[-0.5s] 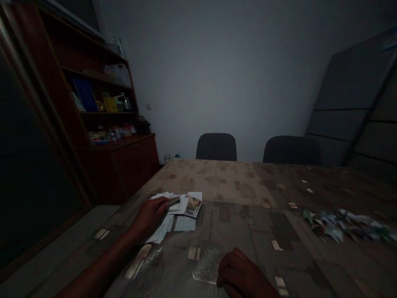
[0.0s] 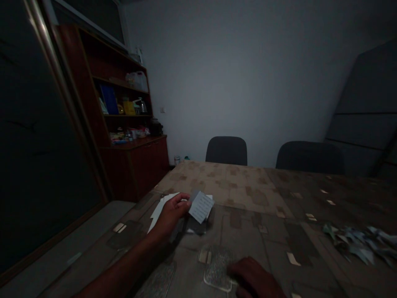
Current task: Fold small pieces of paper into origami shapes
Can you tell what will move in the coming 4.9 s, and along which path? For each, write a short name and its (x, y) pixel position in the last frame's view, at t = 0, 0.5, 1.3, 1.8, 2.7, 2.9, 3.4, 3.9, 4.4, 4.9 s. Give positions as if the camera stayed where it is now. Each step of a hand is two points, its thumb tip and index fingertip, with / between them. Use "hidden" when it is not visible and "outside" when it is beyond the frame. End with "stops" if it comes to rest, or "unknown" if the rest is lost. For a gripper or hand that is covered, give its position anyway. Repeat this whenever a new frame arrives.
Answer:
small paper square with brown picture and printed text: (200, 207) (236, 266) (236, 274) (238, 271) (234, 286) (233, 283) (236, 280) stops
left hand: (194, 202)/(192, 202) (228, 253)/(224, 249) (232, 260)/(231, 253) (239, 272)/(242, 272) outside/(229, 289) outside/(229, 293) (226, 285)/(224, 288) (225, 288)/(221, 286) (226, 285)/(220, 282) (227, 284)/(219, 279)

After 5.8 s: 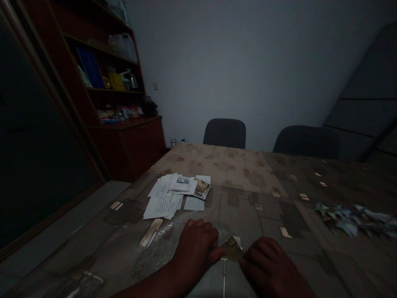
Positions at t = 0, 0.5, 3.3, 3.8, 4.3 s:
right hand: (247, 269)/(243, 270) (267, 278)/(252, 264) (254, 283)/(246, 268) (252, 275)/(243, 263) unknown

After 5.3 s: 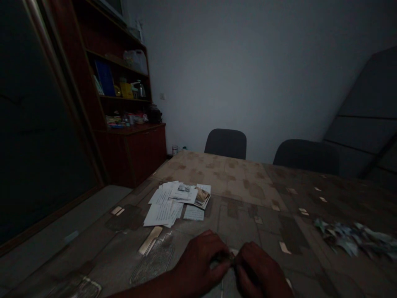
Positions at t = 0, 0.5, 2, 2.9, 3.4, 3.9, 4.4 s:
small paper square with brown picture and printed text: (228, 259) (226, 265) (234, 261) (233, 251) (233, 255) (231, 259) (231, 262)
left hand: (224, 263)/(229, 263) (222, 268)/(231, 272) (218, 238)/(223, 233) (219, 243)/(226, 240) (226, 244)/(225, 255) (228, 247)/(227, 259) (232, 263)/(224, 258)
right hand: (243, 264)/(239, 273) (240, 268)/(238, 278) (245, 249)/(253, 267) (241, 258)/(237, 242) (246, 263)/(237, 242) stops

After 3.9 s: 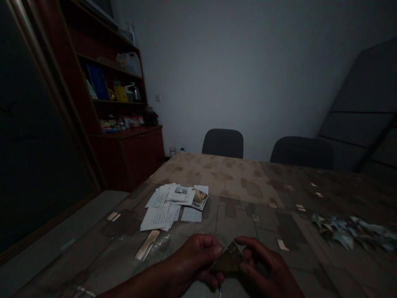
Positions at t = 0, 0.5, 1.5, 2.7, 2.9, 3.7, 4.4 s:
small paper square with brown picture and printed text: (229, 259) (229, 262) (234, 265) (228, 275) (228, 274) (232, 284) (236, 277)
left hand: (225, 248)/(225, 259) (230, 263)/(222, 258) (220, 266)/(219, 262) (220, 286)/(222, 278) (224, 276)/(220, 284) outside outside
right hand: (242, 263)/(234, 245) (242, 262)/(234, 244) (242, 261)/(235, 258) (234, 278)/(232, 285) (232, 279)/(231, 286) (234, 279)/(242, 288) (234, 278)/(241, 282)

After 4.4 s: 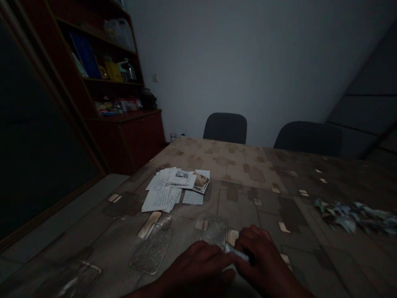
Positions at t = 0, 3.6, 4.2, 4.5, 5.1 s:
left hand: (227, 278)/(233, 276) (227, 272)/(221, 275) (228, 270)/(220, 277) (222, 271)/(218, 281) (230, 269)/(222, 274)
right hand: (233, 255)/(240, 259) (259, 244)/(252, 243) (248, 269)/(242, 266) (259, 265)/(249, 263) (241, 256)/(236, 229)

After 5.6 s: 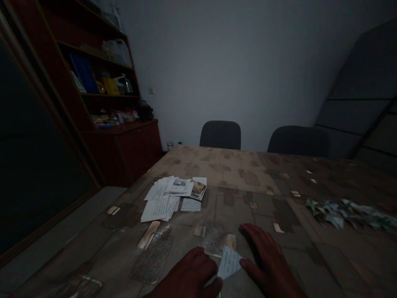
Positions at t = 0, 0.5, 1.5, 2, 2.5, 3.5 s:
small paper square with brown picture and printed text: (229, 262) (230, 263) (231, 262) (229, 262) (229, 263) (231, 249)
right hand: (247, 257)/(241, 229) (243, 258)/(239, 230) (251, 254)/(243, 229) (250, 254)/(239, 236) (241, 267)/(236, 259) (242, 253)/(239, 255)

